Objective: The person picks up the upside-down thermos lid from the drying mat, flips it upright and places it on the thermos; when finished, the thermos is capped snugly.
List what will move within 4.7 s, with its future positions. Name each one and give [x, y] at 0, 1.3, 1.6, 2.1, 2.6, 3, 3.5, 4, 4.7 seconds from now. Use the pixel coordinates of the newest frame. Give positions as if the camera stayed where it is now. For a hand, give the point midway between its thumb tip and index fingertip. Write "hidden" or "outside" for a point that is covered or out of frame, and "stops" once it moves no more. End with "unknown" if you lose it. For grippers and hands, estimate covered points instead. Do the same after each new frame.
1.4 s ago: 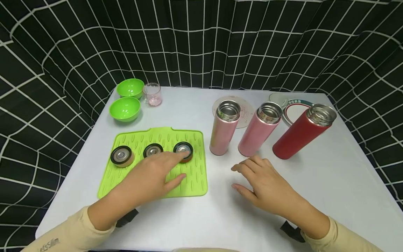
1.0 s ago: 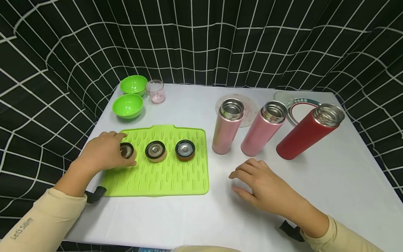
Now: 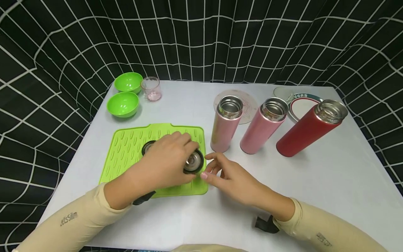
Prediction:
pink thermos lid with steel top: [193, 162] [237, 97] [237, 103] stops
left hand: [197, 162] [241, 101] [240, 105] [238, 104] [241, 102] [238, 100] stops
right hand: [208, 168] [232, 126] [225, 127] stops

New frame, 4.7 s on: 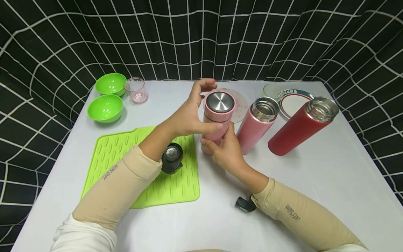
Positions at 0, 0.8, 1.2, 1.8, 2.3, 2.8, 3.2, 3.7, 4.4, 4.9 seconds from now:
left hand: [223, 103] [225, 101] [226, 106] [227, 105] [229, 106] [228, 108] [228, 108] [228, 106] [212, 103] [146, 154]
right hand: [214, 129] [214, 129] [215, 130] [215, 131] [212, 134] [212, 134] [212, 134] [212, 134] [216, 134] [221, 170]

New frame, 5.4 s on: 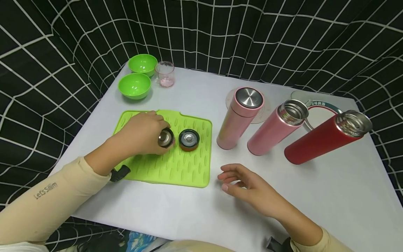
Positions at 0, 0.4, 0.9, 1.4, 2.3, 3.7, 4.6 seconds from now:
pink thermos lid with steel top: [166, 139] [211, 166] [232, 153] [240, 158] [257, 141] [279, 155] [281, 156]
pink thermos body: [276, 128] [276, 128] [276, 128] [276, 128] [267, 155] [248, 173] [248, 178]
left hand: [172, 140] [215, 165] [237, 162] [246, 163] [261, 149] [282, 157] [279, 158]
right hand: [226, 177] [217, 172] [235, 157] [258, 156] [258, 163] [242, 179] [244, 181]

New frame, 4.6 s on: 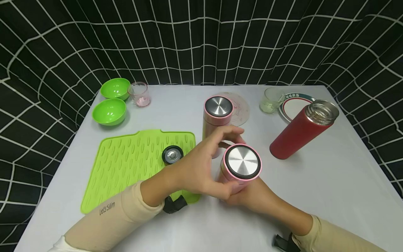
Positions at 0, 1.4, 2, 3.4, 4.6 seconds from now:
pink thermos lid with steel top: [242, 164] [245, 165] [245, 166] [245, 168] [270, 132]
pink thermos body: [232, 182] [232, 181] [231, 181] [231, 186] [257, 152]
left hand: [245, 163] [250, 166] [250, 166] [246, 166] [179, 129]
right hand: [226, 188] [225, 187] [227, 185] [226, 189] [249, 161]

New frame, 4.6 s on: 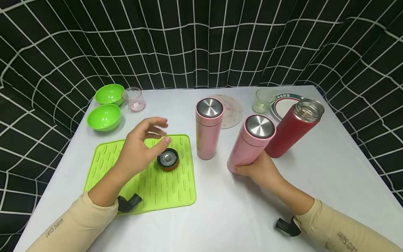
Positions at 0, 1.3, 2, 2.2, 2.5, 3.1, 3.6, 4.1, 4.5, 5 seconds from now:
pink thermos lid with steel top: [259, 130] [258, 108] stops
red thermos lid with steel top: [168, 160] [198, 189] [212, 177] [209, 179] [189, 170] [191, 153] [230, 157] [235, 164] stops
pink thermos body: [248, 150] [248, 130] stops
red thermos body: [294, 129] [294, 129] [294, 129] [294, 129] [294, 129] [270, 157] [227, 184] [227, 184] [228, 182] [227, 181]
left hand: [171, 131] [201, 189] [220, 181] [216, 182] [199, 174] [202, 155] [241, 160] [246, 165] [244, 163] [240, 164]
right hand: [242, 160] [213, 188] [226, 177] [238, 167] [304, 136] [259, 166] [224, 187] [221, 192] stops

